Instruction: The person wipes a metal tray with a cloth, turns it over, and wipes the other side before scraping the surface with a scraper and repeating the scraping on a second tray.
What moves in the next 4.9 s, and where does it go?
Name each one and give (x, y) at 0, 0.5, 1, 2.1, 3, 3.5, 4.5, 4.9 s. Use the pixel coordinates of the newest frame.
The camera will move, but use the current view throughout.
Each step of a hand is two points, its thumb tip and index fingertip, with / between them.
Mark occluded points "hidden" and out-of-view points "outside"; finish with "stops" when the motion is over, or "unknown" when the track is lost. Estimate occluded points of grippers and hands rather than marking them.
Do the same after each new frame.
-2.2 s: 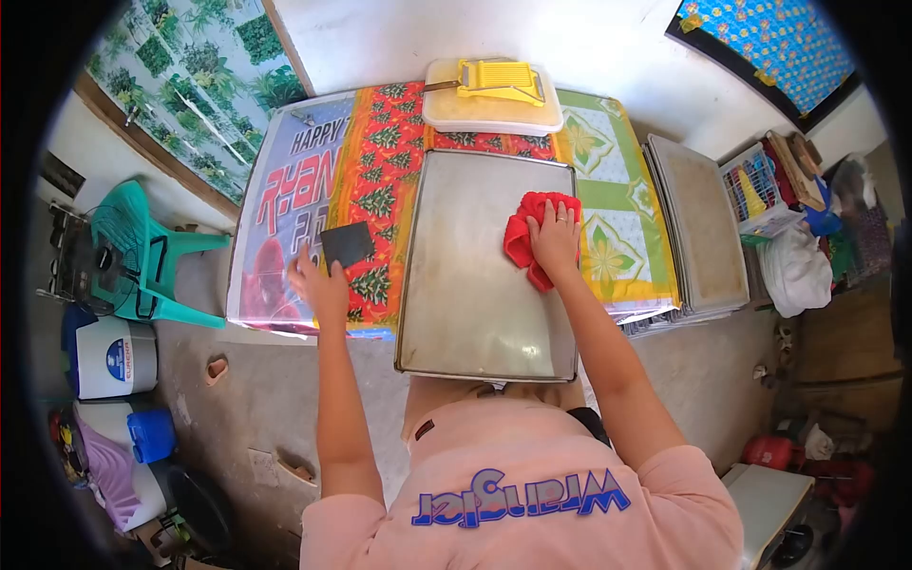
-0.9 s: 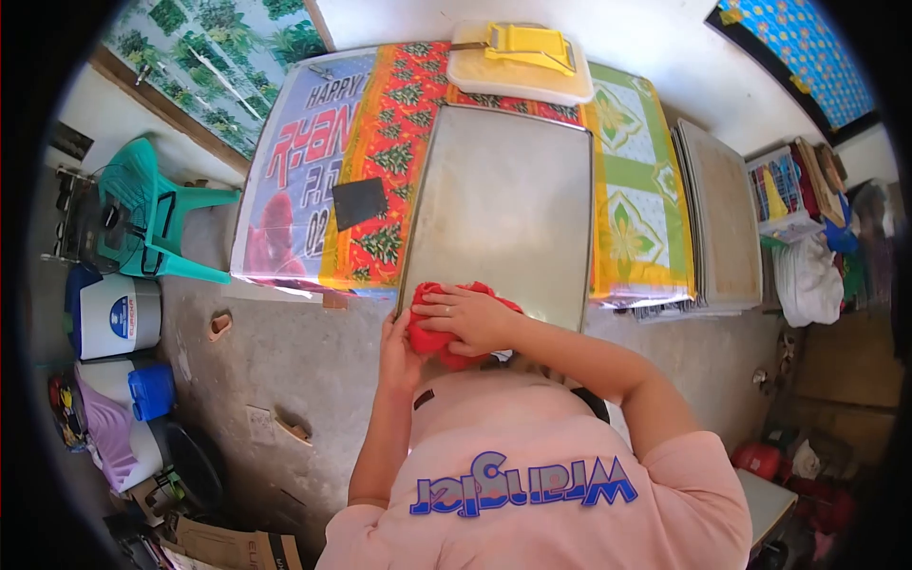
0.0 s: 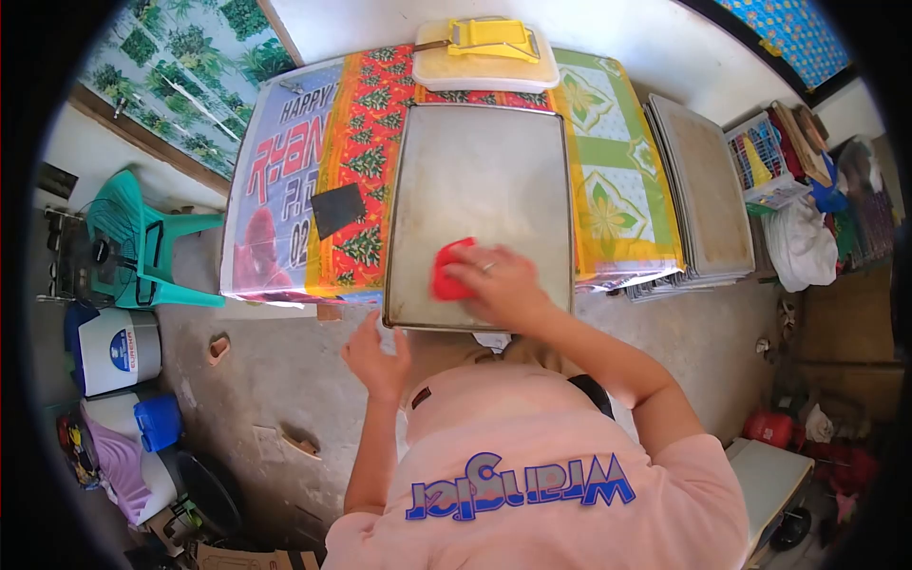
red cloth: (457, 272) (419, 186) (456, 140) (583, 317) (616, 329) (432, 294) (435, 286) (439, 284)
left hand: (393, 332)/(372, 309) (440, 335)/(406, 302) (445, 331)/(407, 300) (398, 325)/(379, 304) (396, 323)/(394, 314) (397, 324)/(402, 317) (408, 348)/(400, 317) (411, 350)/(402, 319)
right hand: (474, 297)/(454, 271) (396, 186)/(396, 164) (436, 117)/(447, 105) (579, 297)/(581, 273) (606, 340)/(604, 338) (420, 325)/(407, 319) (402, 319)/(399, 311) (402, 291)/(399, 284)

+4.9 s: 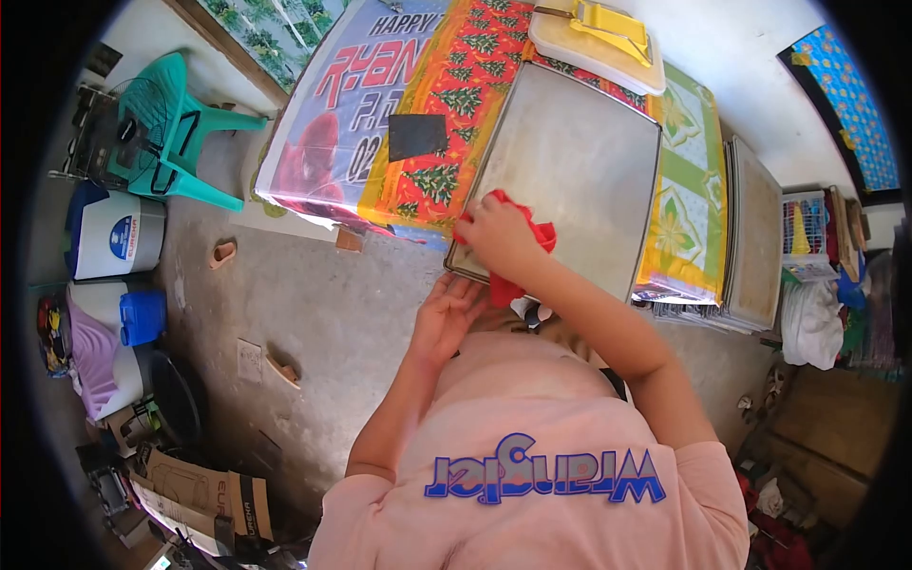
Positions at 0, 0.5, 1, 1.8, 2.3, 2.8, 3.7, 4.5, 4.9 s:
red cloth: (512, 244) (508, 242) (503, 237) (543, 146) (550, 110) (494, 240) (519, 277) (669, 336) (629, 305)
left hand: (462, 303)/(458, 268) (463, 305)/(461, 270) (461, 303)/(460, 270) (464, 278)/(463, 268) (466, 280)/(449, 267) (465, 286)/(454, 266) (468, 295)/(467, 275) (455, 278)/(447, 259) (465, 265)/(430, 240)
right hand: (471, 239)/(468, 231) (465, 248)/(462, 242) (465, 241)/(464, 234) (538, 96)/(535, 89) (519, 75)/(515, 74) (456, 278)/(449, 266) (490, 301)/(487, 291) (670, 312)/(672, 306) (639, 273)/(642, 276)

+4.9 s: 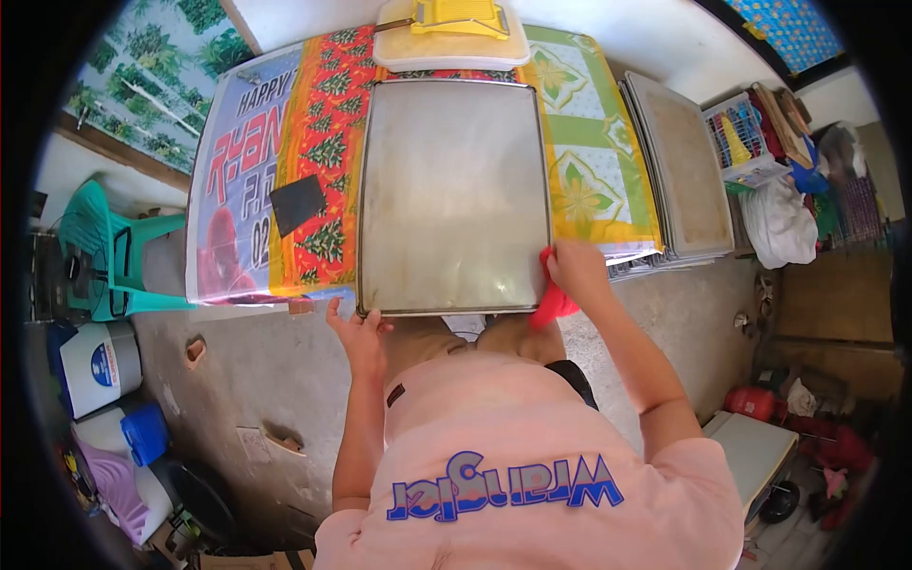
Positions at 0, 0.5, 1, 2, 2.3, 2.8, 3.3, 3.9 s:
red cloth: (554, 291) (535, 148) (493, 157) (526, 252) (532, 252) (539, 259) (533, 266) (459, 259)
flat black scraper: (298, 204) (298, 204) (298, 204) (297, 195) (301, 191) (550, 170) (600, 178) (600, 178)
left hand: (376, 310)/(340, 296) (377, 314)/(337, 300) (380, 313)/(342, 303) (329, 198)/(288, 178) (321, 194)/(292, 166) (543, 185)/(571, 156) (573, 205)/(581, 190) (418, 196)/(404, 174)
right hand: (553, 256)/(558, 257) (537, 99)/(539, 99) (451, 152)/(453, 149) (508, 228)/(513, 218) (509, 227)/(515, 219) (511, 227)/(517, 216) (520, 211)/(526, 198) (462, 220)/(451, 203)

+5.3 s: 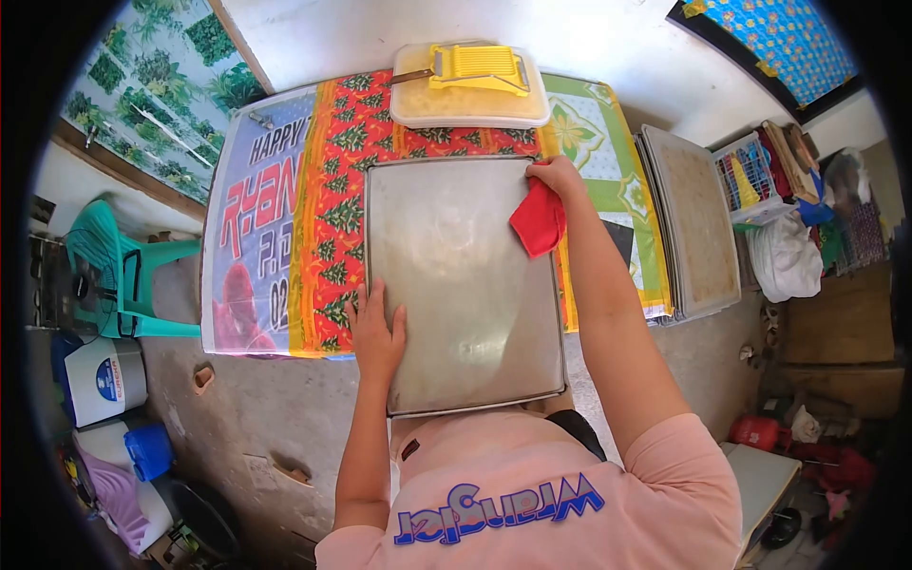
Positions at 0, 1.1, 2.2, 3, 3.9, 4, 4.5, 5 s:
rectangular metal baking tray: hidden (462, 276) (462, 277) (372, 173) (425, 292) (429, 295) (427, 303) (430, 295)
red cloth: (539, 214) (455, 220) (493, 304) (616, 234) (352, 357) (345, 358) (492, 210) (400, 392)
right hand: (528, 173)/(538, 176) (438, 178)/(445, 169) (498, 328)/(479, 313) (653, 194)/(651, 174) (363, 382)/(337, 376) (350, 390)/(326, 380) (471, 195)/(473, 172) (416, 423)/(387, 419)

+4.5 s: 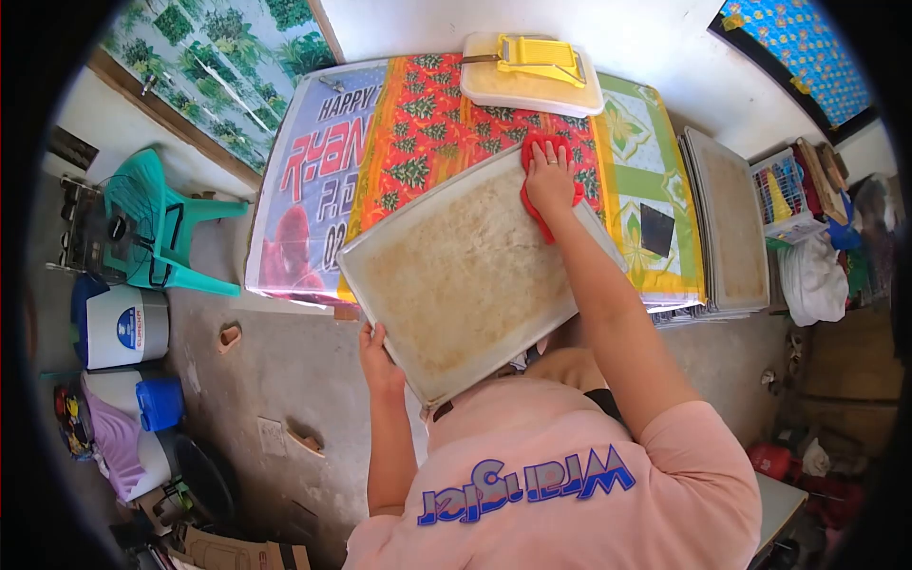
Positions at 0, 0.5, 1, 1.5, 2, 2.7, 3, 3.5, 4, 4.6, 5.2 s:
rectangular metal baking tray: (476, 268) (482, 262) (474, 272) (484, 265) (482, 265) (431, 277) (411, 277) (409, 279) (407, 283) stops
red cloth: (547, 185) (447, 347) (615, 243) (454, 371) (509, 248) (612, 232) (581, 237) stops
flat black scraper: (656, 229) (656, 229) (656, 229) (656, 229) (656, 229) (656, 229) (656, 229) (651, 217) (505, 217) (481, 204) (481, 205)
left hand: (375, 322)/(377, 315) (372, 319)/(378, 309) (364, 325)/(381, 316) (375, 343)/(401, 333) (406, 332)/(414, 322) (328, 353)/(338, 345) (317, 366)/(329, 356) (333, 362)/(333, 363) (333, 361)/(336, 356) stops
right hand: (530, 167)/(533, 147) (456, 374)/(428, 365) (604, 232)/(598, 208) (449, 396)/(435, 396) (504, 266)/(479, 251) (597, 201)/(600, 182) (623, 214)/(644, 204) (657, 219)/(678, 215) (510, 192)/(497, 182) (464, 202)/(477, 181) (464, 202)/(477, 181)

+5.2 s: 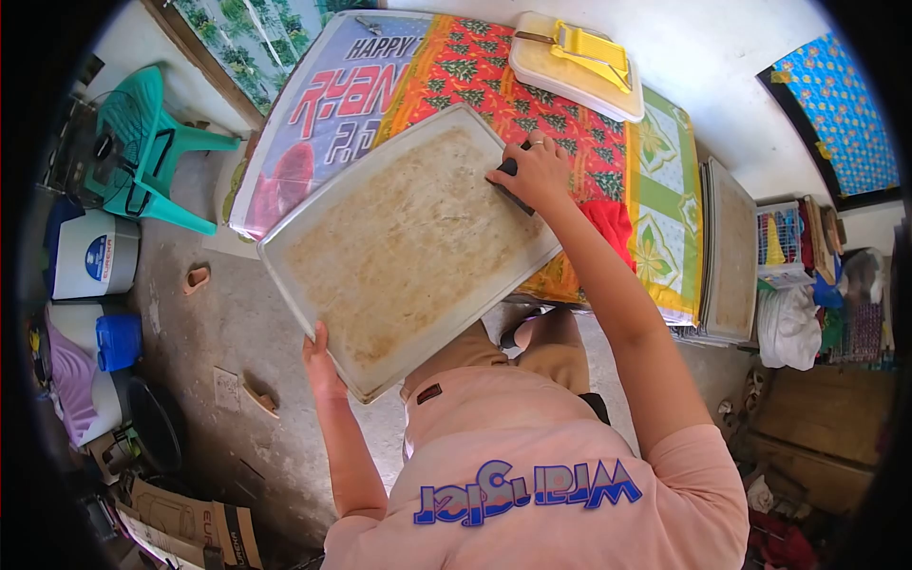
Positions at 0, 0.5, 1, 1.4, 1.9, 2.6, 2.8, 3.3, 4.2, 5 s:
flat black scraper: (510, 182) (511, 178) (509, 179) (512, 177) (512, 178) (514, 181) (514, 180) (511, 180) (518, 212) (477, 206)
right hand: (494, 175)/(510, 157) (494, 175)/(509, 156) (493, 175)/(508, 157) (495, 174)/(511, 156) (495, 172)/(511, 156) (496, 176)/(512, 156) (495, 175)/(512, 158) (493, 177)/(509, 160) (496, 222)/(509, 203) (465, 215)/(475, 195)

